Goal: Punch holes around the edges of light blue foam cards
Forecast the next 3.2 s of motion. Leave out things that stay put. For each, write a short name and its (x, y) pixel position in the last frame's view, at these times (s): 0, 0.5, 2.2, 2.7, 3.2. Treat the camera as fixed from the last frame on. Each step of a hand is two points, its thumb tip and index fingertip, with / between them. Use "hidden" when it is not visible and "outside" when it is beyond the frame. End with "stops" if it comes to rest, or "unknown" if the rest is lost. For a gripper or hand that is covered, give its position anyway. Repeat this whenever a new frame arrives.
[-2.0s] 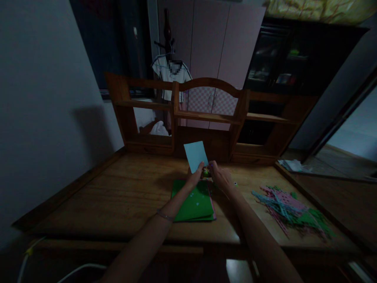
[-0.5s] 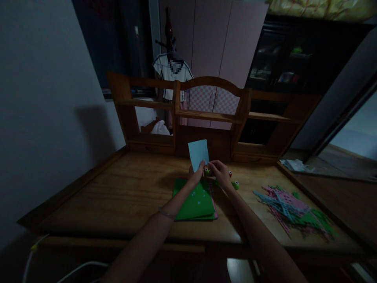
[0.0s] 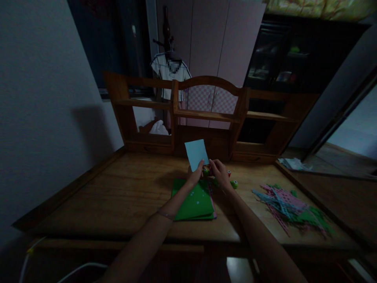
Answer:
light blue foam card: (197, 154) (196, 153) (192, 155) (178, 147) (161, 138)
green frog craft punch: (234, 184) (234, 184) (211, 159) (202, 172) (194, 181)
left hand: (203, 161)/(202, 173) (203, 160)/(203, 171) (199, 157)/(202, 164) unknown
right hand: (212, 162)/(209, 166) (216, 161)/(215, 165) (210, 163)/(209, 159) (201, 176)/(202, 172) (161, 211)/(170, 197)

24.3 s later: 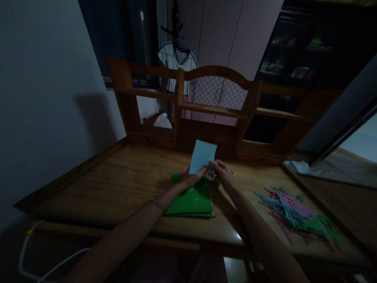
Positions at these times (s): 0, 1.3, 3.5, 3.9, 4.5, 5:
light blue foam card: (203, 156) (200, 155) hidden hidden (190, 149) (188, 147)
green frog craft punch: (210, 167) (227, 161) (215, 163) (215, 165) (215, 163) (208, 170)
right hand: (213, 162)/(212, 167) (233, 154)/(222, 162) (214, 163)/(214, 162) (212, 165)/(213, 161) (213, 165)/(214, 161) (207, 172)/(205, 171)

